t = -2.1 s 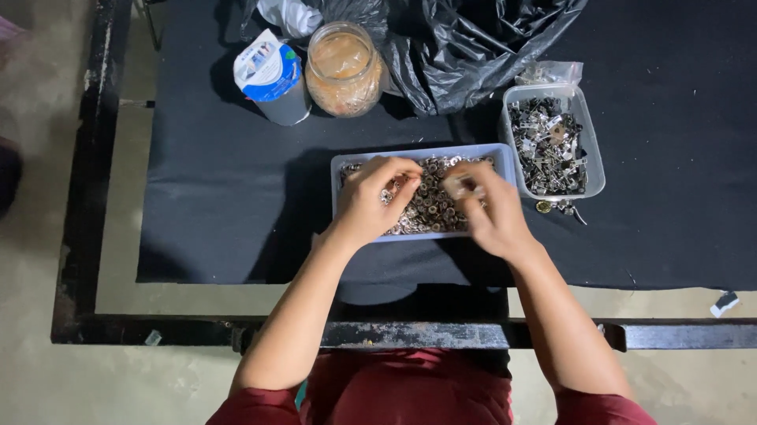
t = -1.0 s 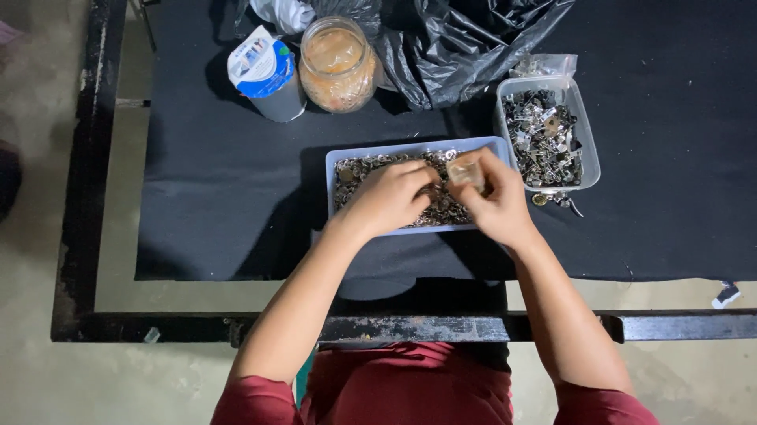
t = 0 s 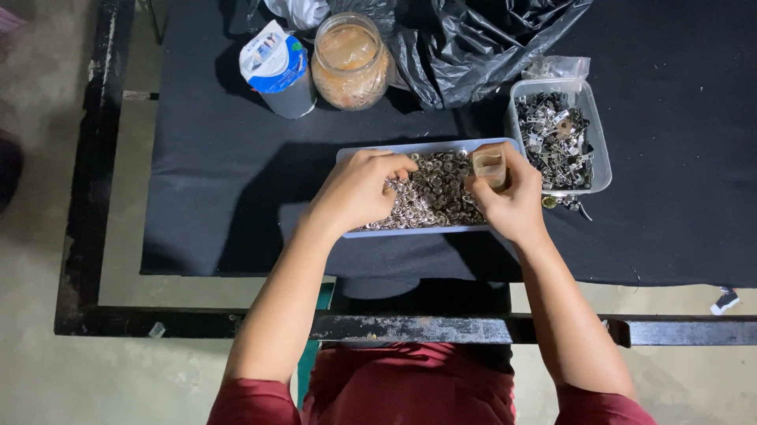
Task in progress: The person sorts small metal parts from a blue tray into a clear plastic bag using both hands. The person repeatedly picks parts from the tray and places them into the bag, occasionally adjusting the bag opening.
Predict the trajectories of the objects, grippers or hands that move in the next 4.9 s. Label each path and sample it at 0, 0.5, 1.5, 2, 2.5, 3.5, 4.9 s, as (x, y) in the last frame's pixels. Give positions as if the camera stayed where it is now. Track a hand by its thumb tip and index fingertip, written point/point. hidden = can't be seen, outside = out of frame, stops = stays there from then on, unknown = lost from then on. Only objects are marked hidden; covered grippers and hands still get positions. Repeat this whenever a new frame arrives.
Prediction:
small clear plastic bag: (490, 166) (477, 173) (426, 185) (428, 191) (437, 187) (400, 178) (400, 180)
left hand: (388, 186)/(409, 176) (411, 168)/(416, 158) (406, 174)/(410, 174) (416, 183)/(424, 182) (433, 210)/(429, 163) (402, 192)/(415, 175) (418, 195)/(420, 179)
right hand: (477, 182)/(470, 168) (468, 190)/(463, 177) (424, 197)/(432, 182) (423, 205)/(435, 197) (432, 199)/(444, 187) (425, 208)/(418, 196) (430, 197)/(428, 182)

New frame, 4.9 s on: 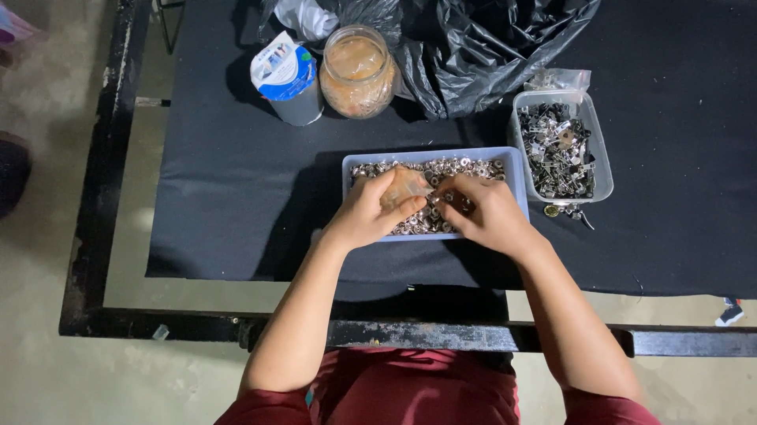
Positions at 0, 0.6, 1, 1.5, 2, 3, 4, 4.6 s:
small clear plastic bag: (406, 188) (405, 185) (405, 183) (405, 185) (407, 187) (417, 212) (412, 200) (417, 207)
left hand: (423, 202)/(425, 187) (422, 198)/(421, 184) (420, 198)/(420, 184) (419, 199)/(417, 186) (425, 200)/(422, 184) (429, 213)/(433, 199) (426, 207)/(427, 185) (437, 219)/(430, 199)
right hand: (435, 205)/(433, 190) (428, 216)/(424, 204) (434, 207)/(429, 197) (439, 195)/(438, 193) (445, 185)/(449, 175) (436, 209)/(437, 192) (443, 195)/(452, 183) (435, 206)/(428, 211)

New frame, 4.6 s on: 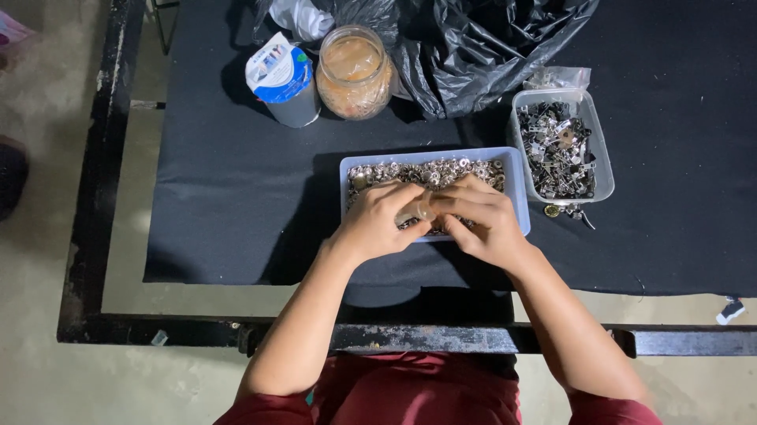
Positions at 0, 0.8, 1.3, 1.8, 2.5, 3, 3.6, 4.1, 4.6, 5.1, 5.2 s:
small clear plastic bag: (415, 210) (398, 184) (402, 189) (407, 193) (410, 212) stops
left hand: (436, 221)/(428, 202) (411, 195)/(411, 175) (412, 195)/(418, 178) (418, 201)/(421, 181) (432, 217)/(426, 203) (429, 217)/(431, 206) (429, 218)/(434, 208) (430, 228)/(428, 210) (435, 232)/(432, 207) (431, 223)/(434, 200) (431, 223)/(437, 197)
right hand: (433, 209)/(427, 215) (422, 219)/(416, 210) (430, 202)/(428, 196) (439, 190)/(430, 173) (434, 195)/(427, 179) (432, 207)/(433, 199) (434, 212)/(433, 203) (431, 214)/(430, 202) (431, 216)/(431, 202) (433, 208)/(432, 205) (432, 209)/(433, 204)

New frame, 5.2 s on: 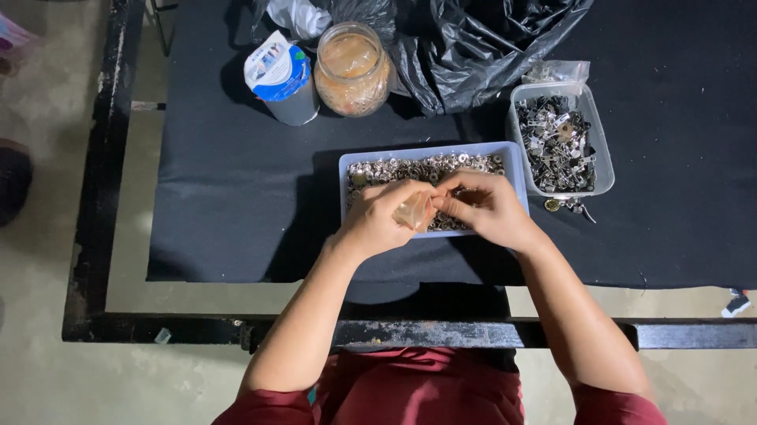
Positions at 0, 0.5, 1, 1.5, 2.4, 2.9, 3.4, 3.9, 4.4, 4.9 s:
small clear plastic bag: (413, 210) (424, 192) (420, 193) (417, 186) (419, 187) (429, 191) (427, 188) (426, 190) (413, 184) (418, 189)
left hand: (431, 217)/(437, 191) (430, 202)/(437, 172) (432, 202)/(433, 176) (429, 194)/(431, 174) (434, 195)/(432, 175) (440, 200)/(432, 189) (440, 202)/(430, 184) (440, 203)/(434, 185) (429, 191)/(425, 178) (431, 198)/(427, 181)
right hand: (433, 203)/(433, 199) (443, 196)/(449, 188) (444, 180)/(450, 173) (428, 211)/(425, 196) (446, 191)/(448, 168) (459, 176)/(448, 170) (453, 180)/(448, 175) (459, 178)/(449, 179) (442, 205)/(434, 182) (447, 201)/(442, 184)

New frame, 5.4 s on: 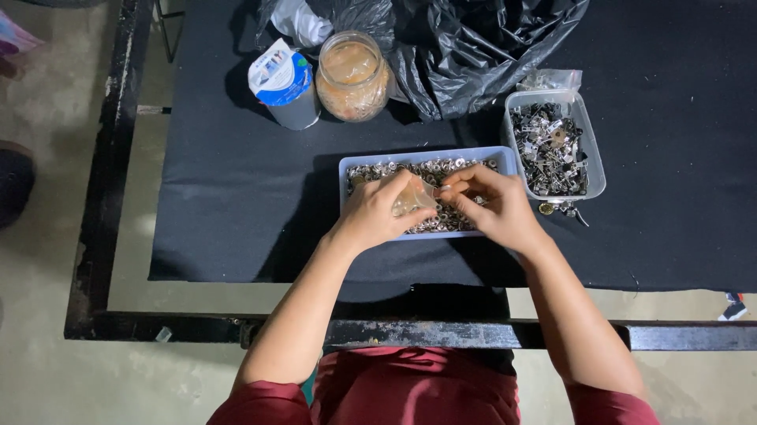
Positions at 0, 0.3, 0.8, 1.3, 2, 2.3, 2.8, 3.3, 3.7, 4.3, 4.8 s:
small clear plastic bag: (414, 198) (413, 202) (417, 210) (415, 210) (416, 210) (417, 212) (418, 209) (418, 210) (418, 214) (415, 213) (410, 210)
left hand: (431, 214)/(420, 189) (429, 209)/(423, 193) (429, 209)/(430, 200) (430, 212)/(429, 200) (424, 214)/(424, 200) (425, 214)/(427, 203) (431, 214)/(426, 198) (435, 217)/(427, 200) (437, 225)/(430, 205) stops
right hand: (442, 199)/(441, 185) (432, 201)/(431, 192) (428, 209)/(426, 194) (435, 206)/(429, 199) (429, 213)/(425, 209) (424, 216)/(423, 213) (424, 208)/(421, 205) (429, 208)/(426, 203) (432, 213)/(428, 209) (446, 199)/(441, 194) (438, 202)/(435, 211)

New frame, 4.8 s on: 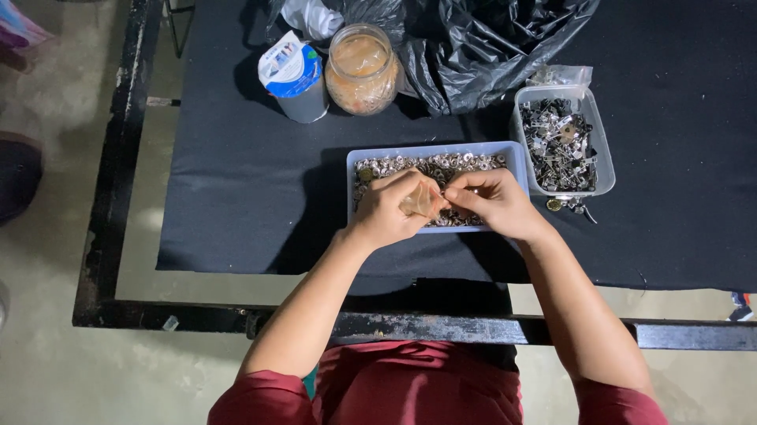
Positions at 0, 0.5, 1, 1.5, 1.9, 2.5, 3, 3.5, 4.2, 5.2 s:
small clear plastic bag: (418, 201) (425, 198) (424, 184) (422, 187) (426, 188) (407, 179) (391, 169) (376, 157) (347, 129) (415, 179)
left hand: (442, 206)/(434, 197) (441, 207)/(434, 190) (438, 191)/(438, 176) (435, 197)/(434, 181) (436, 202)/(435, 182) (419, 191)/(415, 171) (413, 177)/(406, 162) (396, 161)/(392, 147) (364, 126)/(364, 116) (435, 190)/(427, 172)
right hand: (446, 194)/(442, 203) (438, 201)/(440, 194) (443, 199)/(446, 180) (448, 208)/(444, 197) (445, 188)/(444, 187) (471, 178)/(478, 169) (474, 203)/(488, 206) (475, 208)/(490, 210) (489, 166)/(475, 145) (438, 203)/(433, 190)

